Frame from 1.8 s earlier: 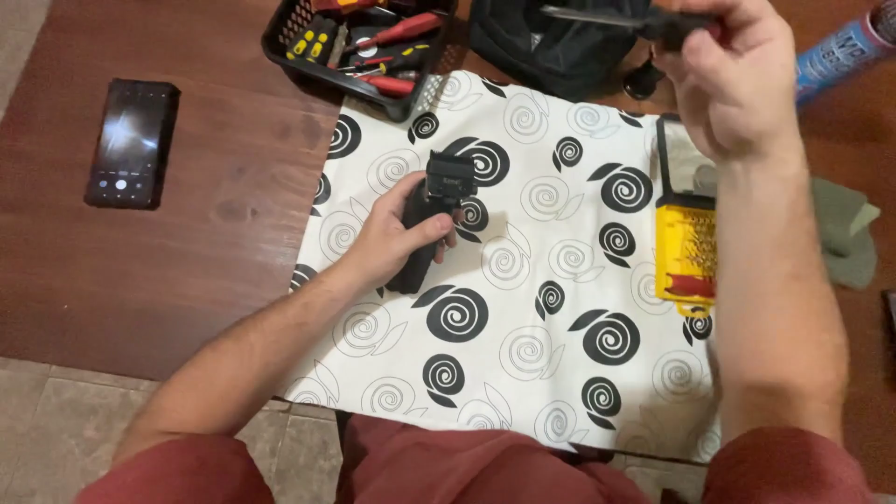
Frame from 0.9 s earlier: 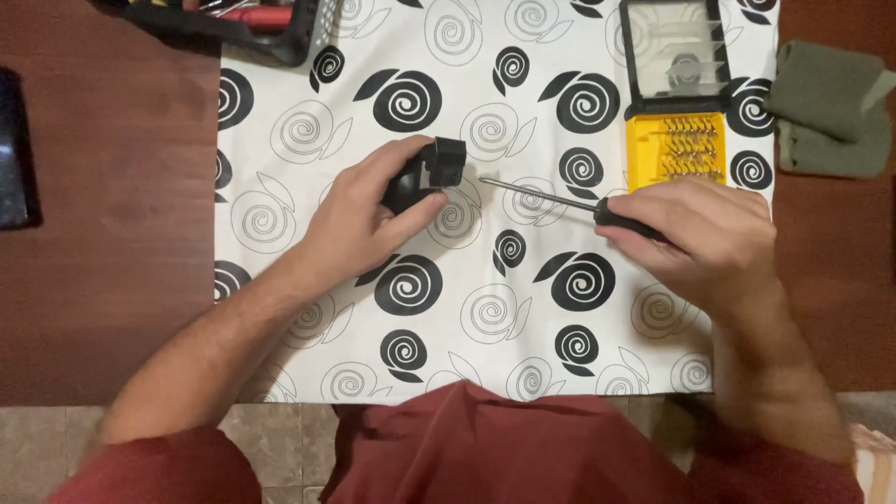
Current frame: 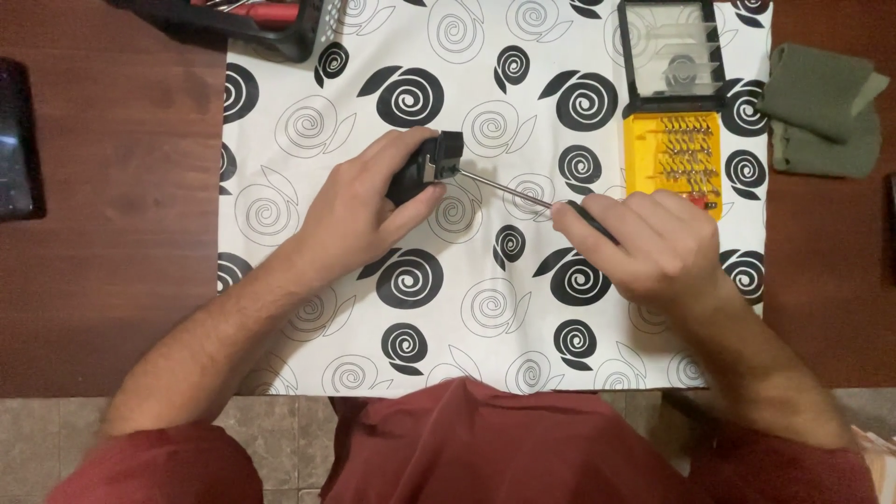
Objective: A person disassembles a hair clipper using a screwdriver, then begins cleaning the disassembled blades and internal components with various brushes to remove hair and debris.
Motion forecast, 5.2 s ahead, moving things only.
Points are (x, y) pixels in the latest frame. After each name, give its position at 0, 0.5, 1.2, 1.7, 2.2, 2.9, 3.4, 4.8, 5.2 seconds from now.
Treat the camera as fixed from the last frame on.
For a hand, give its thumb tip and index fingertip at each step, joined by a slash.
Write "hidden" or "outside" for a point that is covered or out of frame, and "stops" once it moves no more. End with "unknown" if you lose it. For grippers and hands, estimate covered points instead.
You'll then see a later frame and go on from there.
black hair clipper: (409, 176) (415, 180) (415, 183) (412, 177) (414, 181) (403, 182) (387, 168) (351, 206) (356, 204)
black and red screwdriver with steel shaft: (554, 209) (549, 213) (556, 200) (552, 191) (547, 197) (526, 194) (540, 181) hidden hidden
black clipper blade: (449, 154) (451, 158) (455, 163) (449, 153) (450, 157) (439, 152) (428, 137) (393, 164) (399, 162)
left hand: (437, 187)/(434, 135) (435, 185)/(437, 137) (443, 198)/(441, 149) (439, 186)/(438, 134) (435, 183)/(438, 133) (431, 185)/(434, 128) (421, 172)/(425, 112) (390, 202)/(408, 133) (395, 196)/(411, 131)
right hand: (571, 215)/(555, 209) (566, 232)/(553, 213) (564, 181)/(554, 196) (597, 197)/(530, 183) (552, 216)/(528, 194) (536, 219)/(513, 184) (553, 160)/(522, 175) unknown

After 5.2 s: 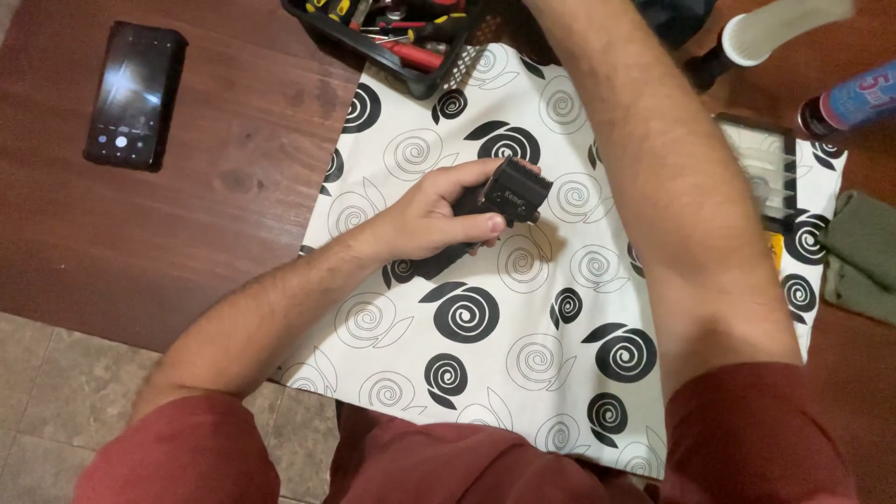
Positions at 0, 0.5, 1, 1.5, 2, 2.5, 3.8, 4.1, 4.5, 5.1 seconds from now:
black hair clipper: (466, 218) (482, 196) (499, 187) (507, 195) (509, 203) (504, 199) (509, 210) stops
red and yellow screwdriver: hidden (692, 190) (651, 270) (636, 260) (640, 267) (635, 256) (652, 264) (662, 261) (647, 265) (642, 266)
black clipper blade: (517, 192) (532, 175) (548, 171) (553, 182) (554, 189) (547, 183) (551, 198) stops
left hand: (506, 220)/(535, 168) (517, 207)/(541, 156) (531, 201)/(551, 148) (531, 210)/(555, 162) (530, 211)/(553, 168) (529, 208)/(548, 160) (529, 225)/(550, 176) stops
right hand: outside (687, 149)/(679, 128) (647, 291)/(642, 253) (634, 281)/(627, 244) (657, 282)/(633, 269) (642, 279)/(630, 251) (693, 305)/(709, 272) (706, 299)/(741, 273) (688, 306)/(720, 271) (727, 281)/(702, 270)

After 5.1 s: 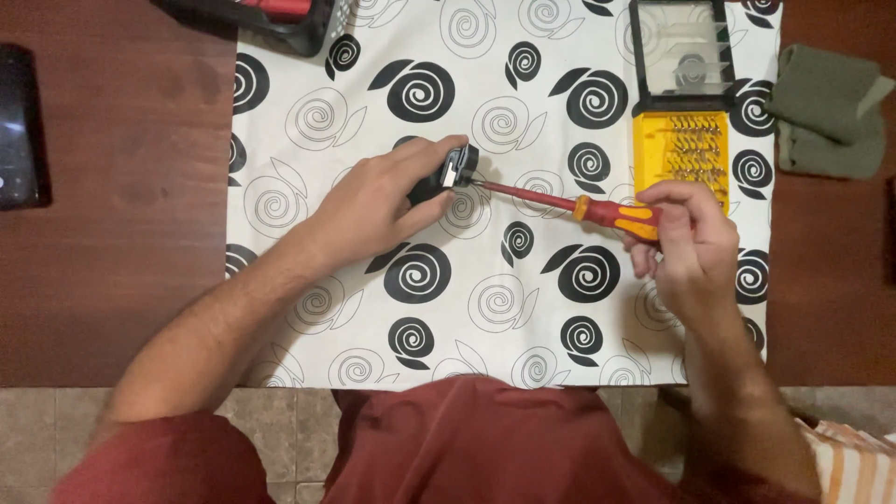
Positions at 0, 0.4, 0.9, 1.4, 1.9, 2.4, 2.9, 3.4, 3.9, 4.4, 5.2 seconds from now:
black hair clipper: (427, 186) (426, 189) (424, 179) (421, 165) (422, 169) (418, 169) (419, 170) (419, 169) (413, 164) stops
red and yellow screwdriver: (584, 209) (578, 201) (571, 196) (575, 180) (579, 185) (595, 179) (577, 184) (571, 187) (559, 191) stops
black clipper blade: (469, 164) (468, 169) (465, 160) (462, 143) (461, 146) (461, 147) (460, 148) (458, 147) (450, 140) stops
small black screw: hidden hidden hidden hidden (485, 193) (488, 218) stops
left hand: (452, 200)/(464, 139) (450, 194)/(462, 142) (446, 183)/(458, 127) (446, 176)/(455, 117) (443, 177)/(454, 120) (446, 174)/(451, 120) (445, 175)/(449, 123) (442, 174)/(447, 122) (433, 173)/(440, 119) stops
right hand: (670, 206)/(646, 199) (666, 196)/(638, 184) (642, 192)/(627, 177) (621, 199)/(652, 166) (620, 200)/(650, 175) (633, 199)/(664, 169) (628, 205)/(649, 174) (637, 199)/(632, 178) (608, 216)/(615, 190) (628, 209)/(635, 176) (604, 206)/(621, 183)

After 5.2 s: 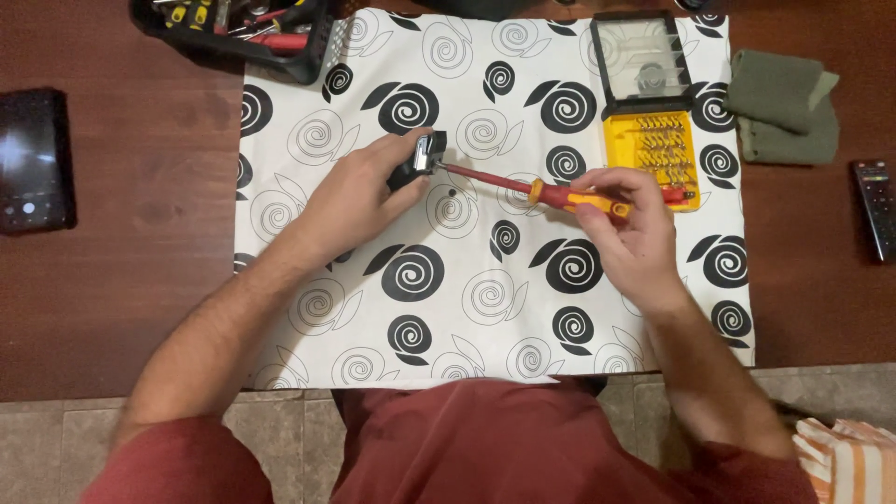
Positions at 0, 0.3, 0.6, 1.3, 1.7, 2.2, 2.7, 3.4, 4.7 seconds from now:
black hair clipper: (403, 174) (407, 174) (409, 173) (406, 171) (400, 170) (386, 172) (387, 173) (392, 177) (374, 172)
red and yellow screwdriver: (538, 192) (538, 195) (539, 192) (543, 190) (559, 167) (547, 180) (546, 180) (503, 147) (503, 147)
black clipper blade: (438, 147) (441, 150) (441, 149) (433, 156) (449, 211) (449, 211) (449, 211) (449, 211) (465, 207)
small black screw: hidden hidden hidden (449, 156) (466, 242) stops
left hand: (427, 178)/(426, 132) (427, 176)/(425, 132) (425, 176)/(425, 130) (419, 173)/(419, 126) (415, 169)/(414, 122) (412, 166)/(415, 120) (411, 197)/(401, 146) (401, 201)/(405, 150) (379, 202)/(373, 157)
right hand: (581, 204)/(595, 182) (599, 195)/(600, 177) (574, 208)/(595, 174) (584, 200)/(590, 177) (584, 191)/(595, 175) (563, 210)/(572, 191) (561, 215)/(570, 191) (523, 233)/(524, 196) (487, 218)/(475, 181)

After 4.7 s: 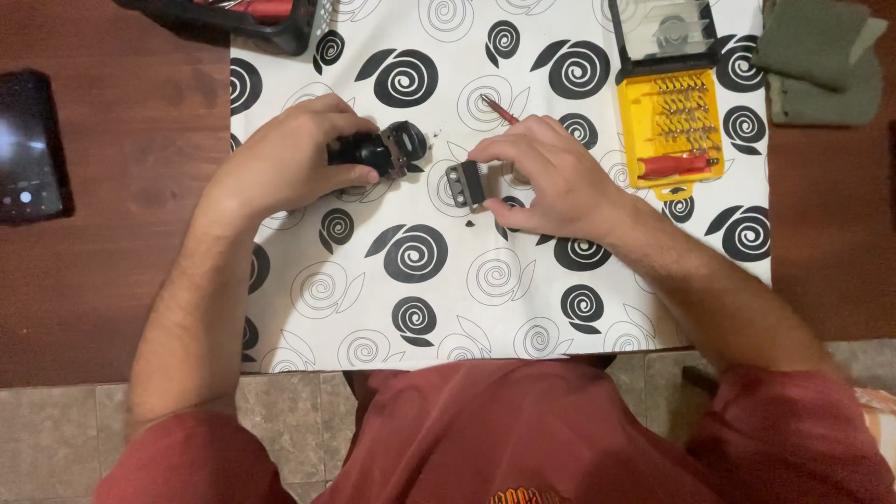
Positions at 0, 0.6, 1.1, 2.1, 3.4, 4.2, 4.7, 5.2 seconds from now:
black clipper blade: (466, 183) (468, 178) (471, 175) (476, 160) (456, 148) (461, 133) (466, 103) (456, 98)
black-handled brush with white bristles: hidden hidden hidden hidden outside (575, 157) (619, 108) (544, 179)
left hand: (375, 181)/(367, 131) (377, 189)/(365, 122) (393, 191)/(368, 109) (472, 190)/(472, 128) (454, 180)/(450, 133) (449, 158)/(462, 105) (454, 130)/(462, 72) (441, 130)/(452, 73)
right hand: (490, 193)/(476, 155) (488, 187)/(487, 150) (491, 183)/(494, 151) (490, 176)/(505, 136) outside (576, 180)/(578, 124) (624, 151)/(682, 121) (564, 208)/(583, 190)

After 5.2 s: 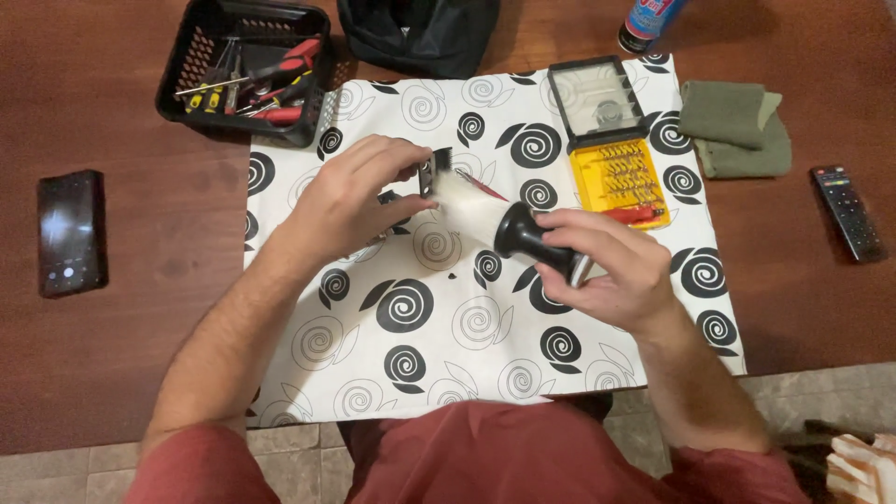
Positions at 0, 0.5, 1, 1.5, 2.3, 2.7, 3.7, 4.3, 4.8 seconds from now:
black clipper blade: (435, 169) (431, 171) (431, 180) (430, 169) (432, 182) (434, 176) (426, 173) (437, 149) (426, 145)
black-handled brush with white bristles: (512, 228) (504, 224) (513, 198) (507, 221) (524, 188) (510, 214) (548, 242) (576, 175) (565, 192)
left hand: (427, 196)/(432, 151) (424, 199)/(428, 157) (429, 198)/(430, 155) (430, 196)/(428, 147) (439, 206)/(436, 159) (437, 204)/(437, 157) (424, 208)/(413, 145) (403, 139)/(449, 168) (392, 145)/(440, 159)
right hand: (533, 252)/(545, 235) (523, 248)/(532, 230) (532, 234)/(547, 214) (536, 237)/(549, 215) (543, 228)/(564, 202) (540, 235)/(559, 207) (588, 248)/(600, 212) (603, 209)/(641, 187) (582, 229)/(618, 205)

